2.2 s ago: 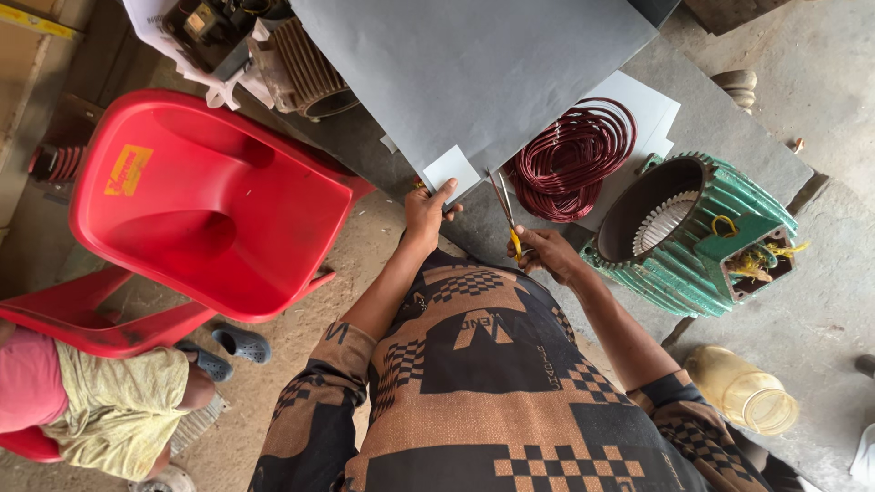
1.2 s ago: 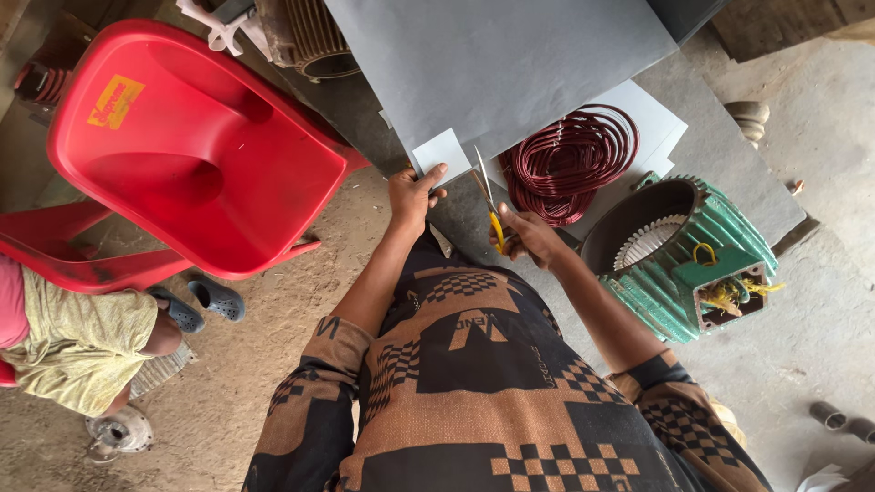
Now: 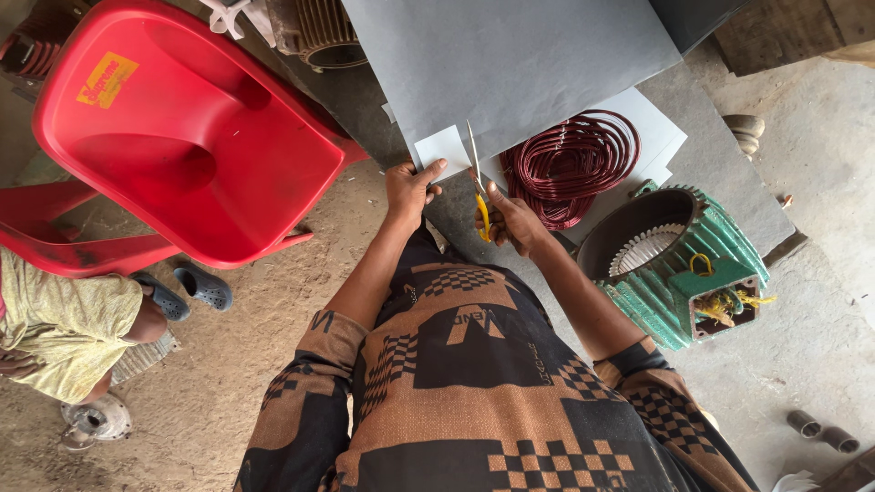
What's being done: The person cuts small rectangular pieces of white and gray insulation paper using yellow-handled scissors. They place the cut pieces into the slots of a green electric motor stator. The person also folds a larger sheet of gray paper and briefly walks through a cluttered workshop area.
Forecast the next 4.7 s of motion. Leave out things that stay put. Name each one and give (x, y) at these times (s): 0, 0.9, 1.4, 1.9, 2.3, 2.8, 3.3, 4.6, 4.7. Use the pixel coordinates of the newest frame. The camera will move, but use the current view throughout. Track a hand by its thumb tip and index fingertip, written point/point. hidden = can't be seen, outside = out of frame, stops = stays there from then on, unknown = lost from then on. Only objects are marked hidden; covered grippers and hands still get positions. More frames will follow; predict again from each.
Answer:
yellow-handled scissors: (480, 191) (481, 188) (481, 188) (480, 183) (477, 179) (478, 176) (476, 166) (466, 145) (467, 143)
right hand: (495, 183)/(480, 219) (495, 182)/(481, 218) (491, 186)/(483, 219) (492, 181)/(483, 213) (493, 174)/(481, 212) (490, 169)/(484, 206) (487, 158)/(483, 197) (475, 136)/(473, 175) (475, 134)/(472, 173)

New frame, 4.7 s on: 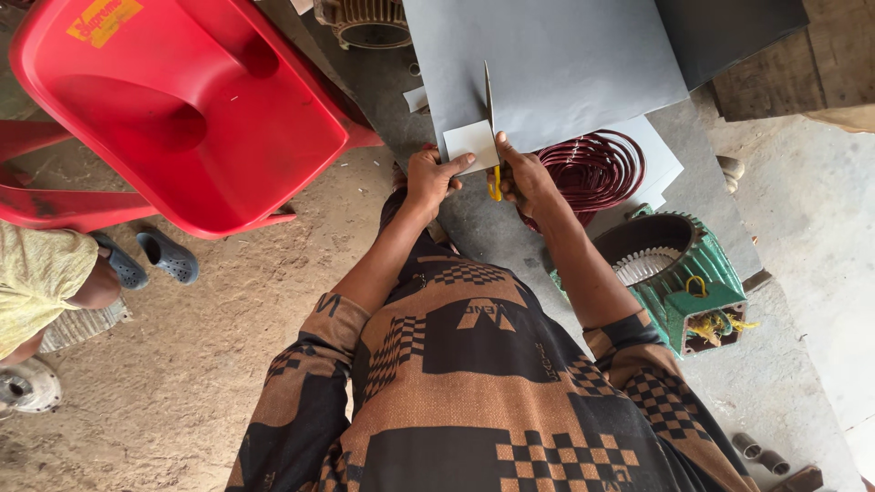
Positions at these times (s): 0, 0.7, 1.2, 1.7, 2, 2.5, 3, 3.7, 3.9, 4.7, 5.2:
yellow-handled scissors: (494, 141) (493, 138) (488, 143) (487, 133) (486, 131) (485, 131) (484, 123) (484, 109) (482, 111) (483, 107) (486, 117)
small white paper rectangle: (470, 146) (456, 119) (451, 79) (443, 76) (448, 74) (447, 76) (447, 76) (448, 81) stops
large gray paper sheet: (541, 68) (536, 46) (525, 25) (518, 34) (522, 34) (523, 38) stops
left hand: (472, 156)/(467, 165) (460, 128)/(457, 135) (453, 91)/(449, 86) (446, 86)/(443, 89) (450, 84)/(445, 85) (450, 88)/(444, 88) (449, 86)/(444, 86) (449, 90)/(445, 91) stops
right hand: (504, 133)/(493, 171) (502, 129)/(492, 163) (500, 139)/(488, 174) (499, 128)/(486, 165) (499, 126)/(483, 162) (498, 131)/(486, 168) (496, 124)/(488, 160) (496, 110)/(484, 147) (492, 114)/(487, 151) (493, 111)/(493, 149) (496, 121)/(497, 157)

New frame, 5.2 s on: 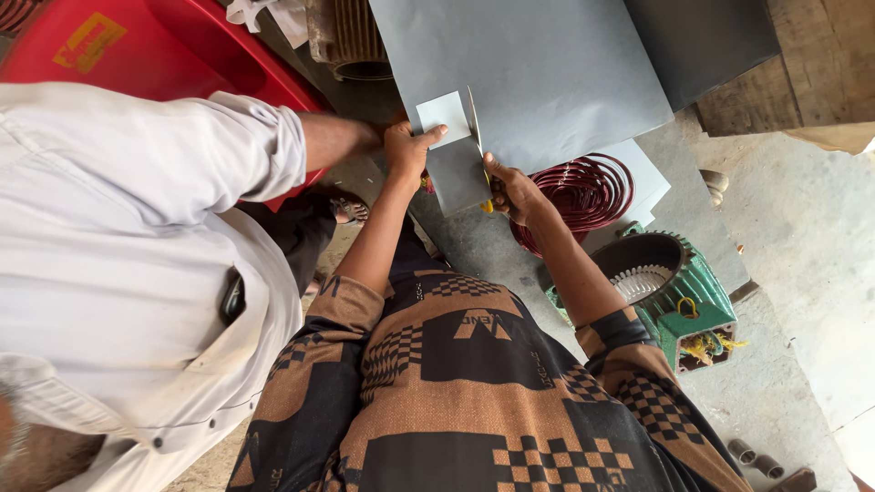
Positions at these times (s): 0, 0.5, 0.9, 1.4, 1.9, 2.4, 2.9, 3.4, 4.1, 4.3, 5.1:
yellow-handled scissors: (480, 149) (479, 145) (477, 138) (475, 134) (473, 129) (472, 120) (473, 120) (472, 115) (470, 108) (470, 107) (466, 93)
right hand: (490, 154)/(492, 187) (489, 152)/(494, 184) (487, 145)/(489, 179) (484, 141)/(491, 173) (483, 134)/(493, 165) (481, 125)/(491, 158) (480, 124)/(488, 156) (480, 121)/(491, 154) (476, 116)/(482, 146) (475, 115)/(482, 145) (474, 103)/(479, 134)

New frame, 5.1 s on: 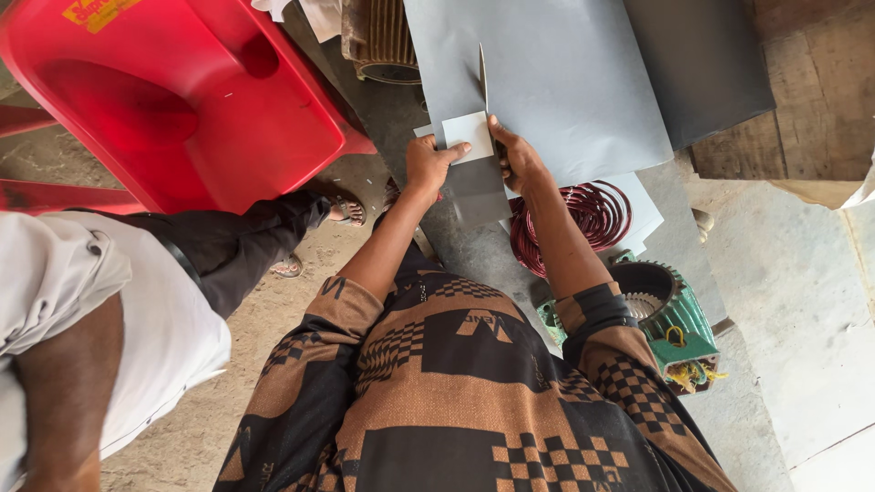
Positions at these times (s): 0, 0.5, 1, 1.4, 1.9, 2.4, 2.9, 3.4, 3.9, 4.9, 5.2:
yellow-handled scissors: (487, 107) (487, 104) (485, 98) (487, 91) (487, 81) (484, 75) (482, 61) (484, 57) (486, 51) (486, 46) (485, 60)
small white paper rectangle: (468, 137) (468, 139) (469, 141) (472, 144) (474, 146) (475, 148) (477, 151) (482, 159) (486, 164) (489, 176) (478, 182)
large gray paper sheet: (536, 90) (534, 88) (534, 88) (537, 87) (537, 81) (536, 80) (539, 75) (542, 77) (544, 74) stops
left hand: (469, 147)/(465, 145) (470, 148)/(465, 148) (471, 151)/(465, 152) (473, 153)/(468, 154) (476, 157)/(472, 158) (476, 158)/(472, 159) (478, 161)/(474, 162) (482, 167)/(479, 166) (485, 174)/(482, 175) (487, 186)/(483, 185) (478, 193)/(472, 192)
right hand: (493, 117)/(493, 147) (493, 112)/(498, 143) (494, 105)/(498, 134) (494, 100)/(499, 129) (497, 91)/(501, 120) (491, 82)/(500, 111) (490, 72)/(496, 102) (490, 65)/(496, 98) (491, 60)/(494, 95) stops

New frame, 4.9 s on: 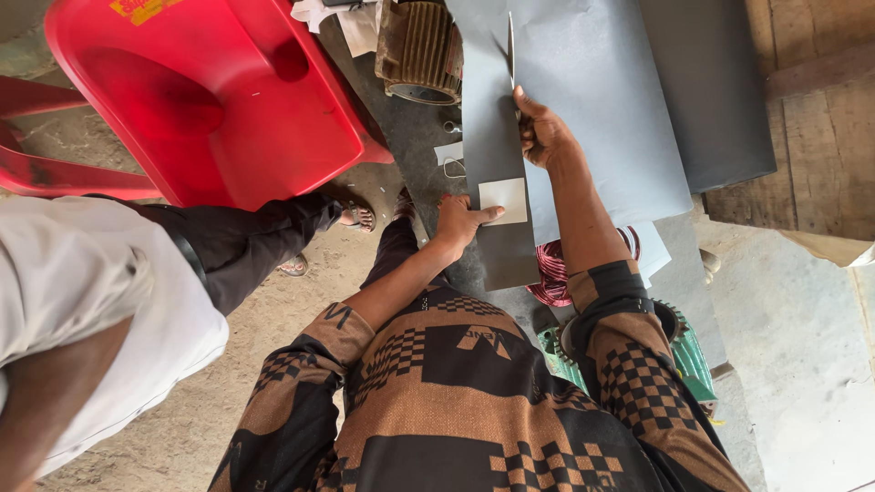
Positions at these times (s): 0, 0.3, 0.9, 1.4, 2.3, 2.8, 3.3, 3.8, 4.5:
yellow-handled scissors: (513, 78) (511, 91) (512, 91) (536, 200) (509, 277) (498, 241) (596, 234) (513, 285) (506, 269)
small white paper rectangle: (503, 201) (492, 206) (501, 215) (426, 228) (493, 207) stops
large gray paper sheet: (570, 108) (570, 108) (571, 108) (582, 143) stops
left hand: (501, 211)/(497, 210) (491, 217)/(486, 215) (499, 225)/(495, 225) (429, 230)/(431, 230) (505, 254)/(510, 248) (507, 202)/(528, 182) (400, 134)/(406, 131) (507, 311)/(531, 263) (517, 273)/(527, 246)
right hand: (517, 85)/(521, 117) (519, 87)/(518, 119) (518, 85)/(522, 116) (539, 198)/(535, 224) (496, 298)/(492, 288) (508, 271)/(471, 256) (603, 265)/(578, 231) (504, 306)/(504, 280) (496, 284)/(486, 274)

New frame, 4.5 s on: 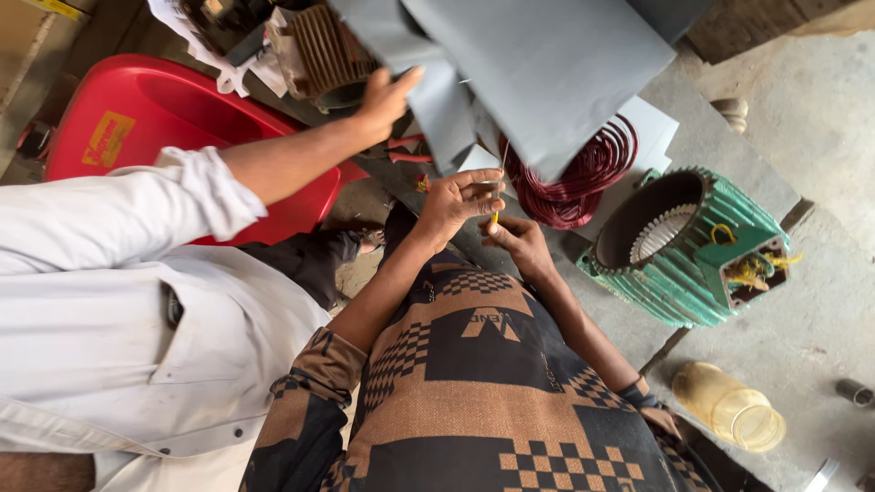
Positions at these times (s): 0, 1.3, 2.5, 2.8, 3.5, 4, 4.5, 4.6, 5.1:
yellow-handled scissors: (494, 209) (581, 211) (380, 122) (374, 75) (381, 71) (390, 65) (410, 51) (416, 49) (422, 46)
large gray paper sheet: (533, 66) outside (539, 33) (539, 21) (530, 29) (533, 26) (533, 22) (532, 20) (527, 16)
left hand: (499, 205)/(500, 176) outside outside (402, 12)/(396, 16) (391, 37)/(380, 36) (395, 41)/(388, 47) (398, 40)/(386, 47) (397, 42)/(385, 46) (393, 43)/(381, 52)
right hand: (492, 227)/(486, 225) (568, 236)/(549, 230) (382, 124)/(352, 164) (375, 74)/(330, 108) (387, 69)/(343, 94) (394, 58)/(356, 78) (419, 47)/(378, 64) (429, 48)/(384, 64) (426, 48)/(392, 76)

